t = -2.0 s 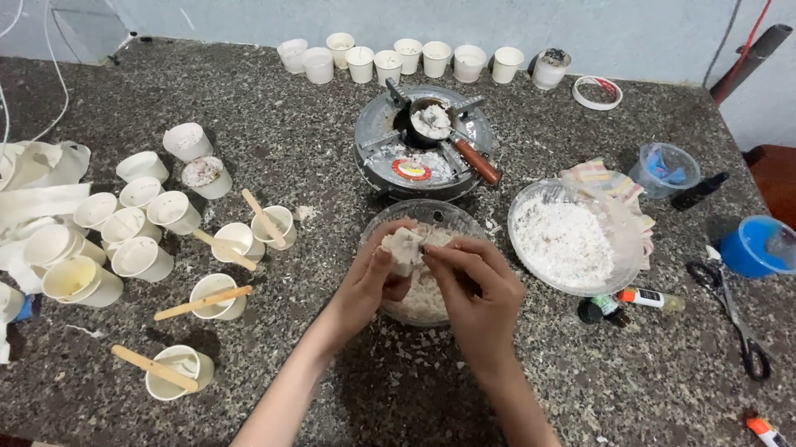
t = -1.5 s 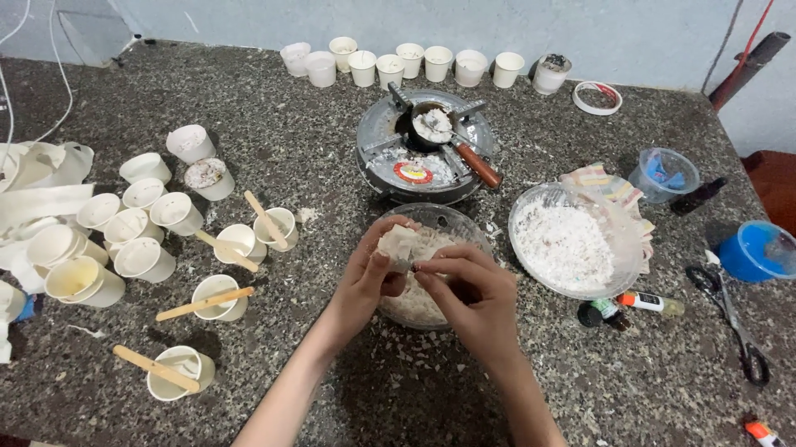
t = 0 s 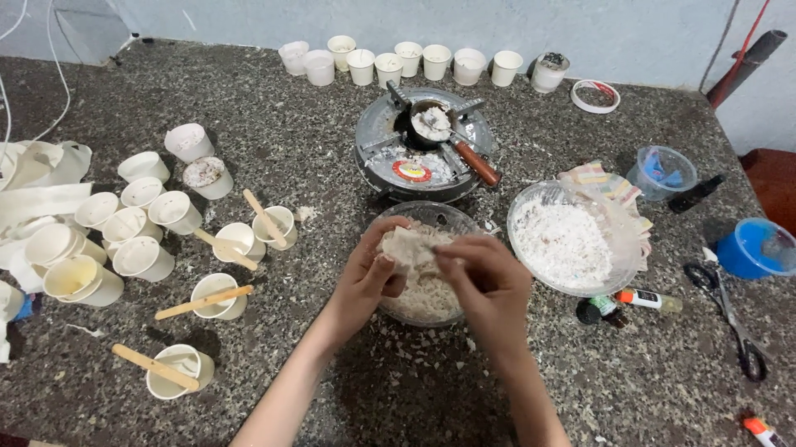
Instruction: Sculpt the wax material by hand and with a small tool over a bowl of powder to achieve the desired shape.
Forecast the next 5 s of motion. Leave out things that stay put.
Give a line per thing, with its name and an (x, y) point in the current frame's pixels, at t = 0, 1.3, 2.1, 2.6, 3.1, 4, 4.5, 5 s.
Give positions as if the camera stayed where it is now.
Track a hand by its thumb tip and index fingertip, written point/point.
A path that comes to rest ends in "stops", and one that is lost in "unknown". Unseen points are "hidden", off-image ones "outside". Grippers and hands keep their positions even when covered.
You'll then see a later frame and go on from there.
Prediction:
white wax lump: (402, 248) (403, 254) (403, 256) (402, 253) (405, 256) (408, 258) (393, 233) (388, 237)
small metal carving blade: (429, 247) (423, 251) (423, 253) (413, 269) (445, 229) (431, 238) (453, 227) (444, 230)
left hand: (388, 252)/(416, 233) (385, 255)/(417, 238) (387, 260)/(419, 240) (388, 257)/(416, 235) (388, 259)/(419, 246) (390, 261)/(421, 244) (369, 234)/(400, 217) (390, 238)/(406, 221)
right hand: (434, 257)/(433, 252) (431, 253)/(430, 249) (434, 256)/(431, 253) (419, 271)/(416, 265) (462, 240)/(461, 233) (444, 248)/(441, 244) (467, 242)/(464, 237) (456, 241)/(454, 237)

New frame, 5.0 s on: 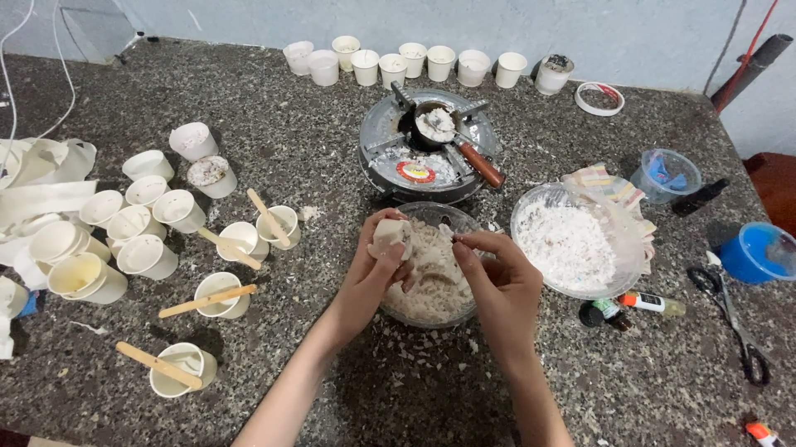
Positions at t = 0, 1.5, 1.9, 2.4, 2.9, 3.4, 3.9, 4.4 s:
white wax lump: (392, 238) (400, 246) stops
small metal carving blade: (448, 232) (408, 266) (405, 266) (420, 250) (447, 231) (421, 253) (407, 264) (446, 234)
left hand: (394, 239)/(409, 222) (374, 233)/(420, 234) (381, 234)/(414, 232) (386, 238)/(420, 230) (373, 235)/(421, 239) (377, 233)/(430, 237) (381, 234)/(420, 235) (373, 235)/(421, 231)
right hand: (460, 243)/(458, 239) (412, 278)/(413, 266) (411, 277)/(411, 267) (430, 265)/(431, 251) (460, 242)/(459, 237) (433, 254)/(430, 250) (412, 275)/(412, 263) (459, 244)/(455, 238)

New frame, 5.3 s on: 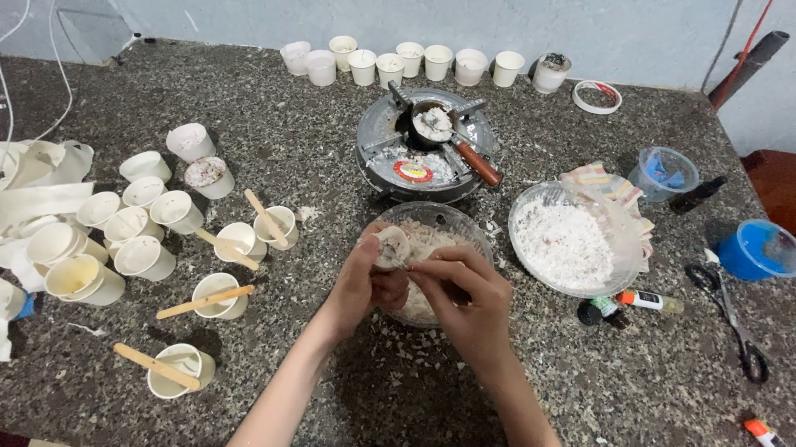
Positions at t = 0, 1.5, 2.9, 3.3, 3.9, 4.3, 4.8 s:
small metal carving blade: (404, 267) (406, 262) (408, 263) (425, 247) (405, 266) (409, 264) (421, 254)
right hand: (414, 264)/(411, 262) (415, 262)/(413, 262) (417, 261)/(413, 262) (433, 254)/(434, 254) (415, 266)/(411, 266) (415, 265)/(414, 264) (429, 256)/(430, 254)

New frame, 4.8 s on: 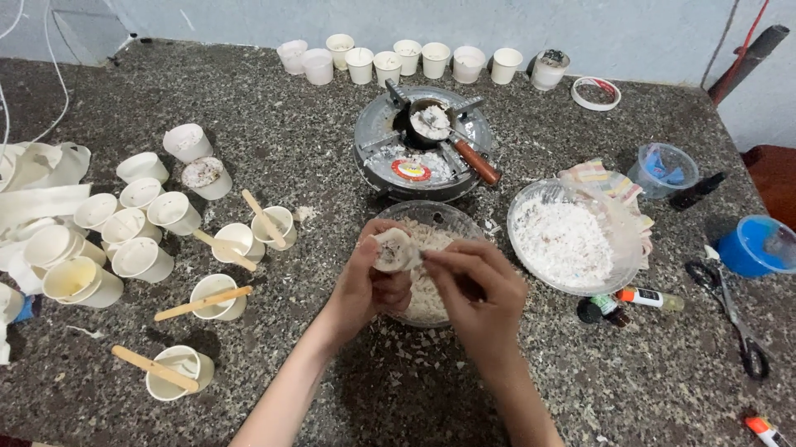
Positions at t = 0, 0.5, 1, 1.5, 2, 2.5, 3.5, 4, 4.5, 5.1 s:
small metal carving blade: (419, 253) (401, 266) (432, 245) (399, 267) (409, 260) (403, 265) (426, 247) (399, 265) (398, 265) (408, 261)
left hand: (369, 235)/(409, 240) (362, 232)/(402, 231) (371, 238)/(410, 244) (362, 233)/(397, 228) (370, 233)/(410, 239) (367, 232)/(402, 227) (368, 238)/(408, 242) (362, 230)/(399, 229) (361, 231)/(398, 227) (366, 237)/(401, 237)
right hand: (428, 256)/(428, 254) (414, 266)/(410, 266) (442, 248)/(442, 247) (413, 268)/(409, 268) (419, 259)/(415, 260) (412, 266)/(411, 267) (436, 247)/(435, 247) (413, 267)/(408, 264) (410, 266)/(407, 265) (416, 259)/(410, 257)

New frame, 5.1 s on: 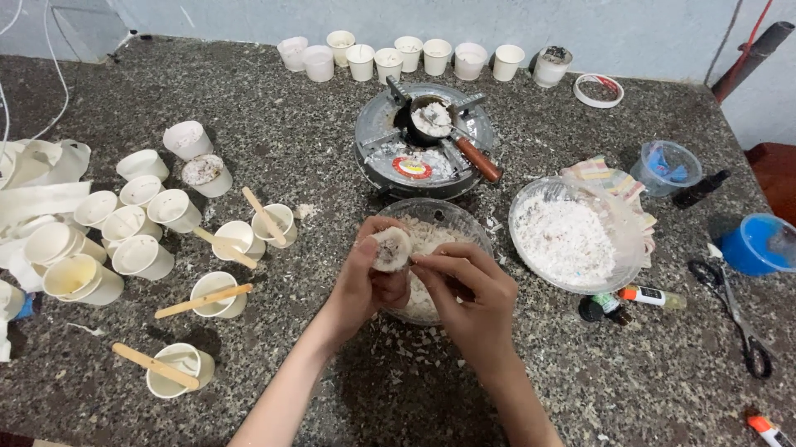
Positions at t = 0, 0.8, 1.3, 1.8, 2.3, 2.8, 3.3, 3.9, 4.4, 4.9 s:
white wax lump: (391, 248) (387, 242) (387, 242) (396, 249) (401, 235) (386, 240) (395, 246) (391, 241) stops
small metal carving blade: (409, 260) (401, 264) (401, 265) (421, 250) (442, 230) (404, 264) (416, 251) (407, 257) stops
left hand: (367, 235)/(403, 235) (374, 230)/(395, 235) (373, 232)/(395, 233) (380, 235)/(406, 239) (408, 259)/(415, 234) (359, 224)/(398, 217) (378, 242)/(398, 235) (364, 237)/(391, 232) (363, 238)/(386, 227) (373, 239)/(385, 228)
right hand: (418, 258)/(412, 255) (409, 277)/(408, 265) (410, 274)/(407, 265) (429, 264)/(430, 251) (455, 242)/(454, 236) (411, 263)/(410, 258) (420, 262)/(422, 252) (416, 259)/(412, 254) (411, 261)/(409, 257) (412, 265)/(410, 258)

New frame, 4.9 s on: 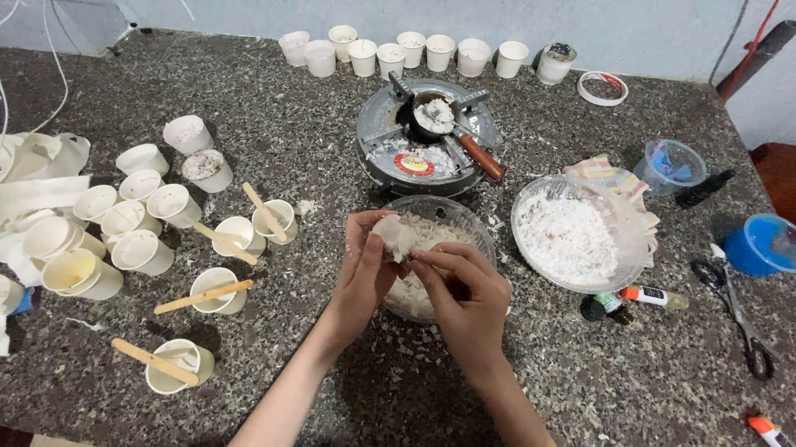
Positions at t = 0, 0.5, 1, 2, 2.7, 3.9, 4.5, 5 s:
small metal carving blade: (408, 256) (429, 240) (405, 262) (418, 248) (422, 239) (406, 260) (427, 242) (402, 261)
right hand: (415, 262)/(414, 255) (437, 251)/(434, 245) (410, 270)/(411, 260) (424, 256)/(423, 248) (436, 245)/(432, 240) (410, 269)/(410, 258) (431, 253)/(432, 243) (409, 271)/(407, 261)

